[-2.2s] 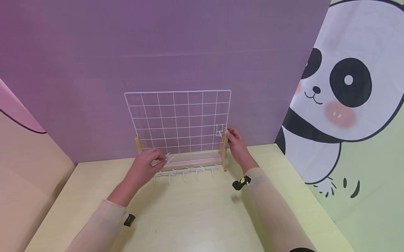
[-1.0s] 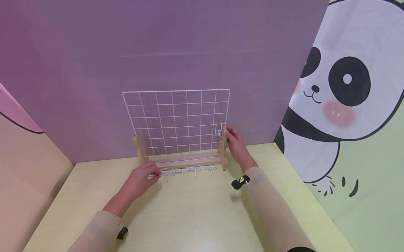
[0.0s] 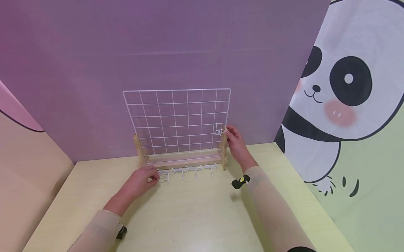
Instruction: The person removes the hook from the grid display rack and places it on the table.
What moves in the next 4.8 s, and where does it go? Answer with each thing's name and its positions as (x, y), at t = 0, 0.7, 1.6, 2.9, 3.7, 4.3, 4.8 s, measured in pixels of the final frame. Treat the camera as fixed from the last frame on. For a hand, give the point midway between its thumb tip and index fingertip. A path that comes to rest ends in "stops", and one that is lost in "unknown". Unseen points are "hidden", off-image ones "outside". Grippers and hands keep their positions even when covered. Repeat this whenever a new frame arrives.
left hand: (154, 180) (156, 182) (158, 183) (172, 169) (196, 147) (212, 137) (215, 136)

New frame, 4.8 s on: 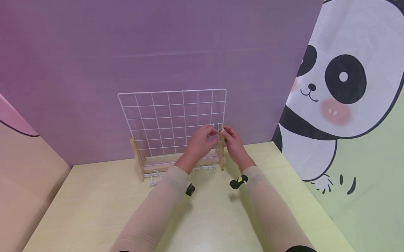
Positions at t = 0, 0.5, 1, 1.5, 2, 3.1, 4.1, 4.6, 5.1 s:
small white wire hook: (216, 130) (216, 128) (217, 126) (215, 126) (214, 130) (200, 137) (188, 146) (184, 150) (180, 155)
left hand: (213, 136) (213, 134) (213, 129) (209, 129) (207, 132) (192, 139) (180, 148) (175, 151) (172, 156)

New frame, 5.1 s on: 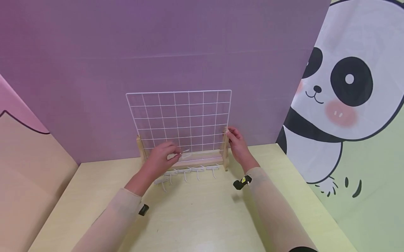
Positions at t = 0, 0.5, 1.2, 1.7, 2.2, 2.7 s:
small white wire hook: (184, 155) (181, 160) (179, 167) (179, 171) (179, 174) (179, 176)
left hand: (176, 155) (173, 160) (172, 167) (171, 171) (171, 174) (171, 176)

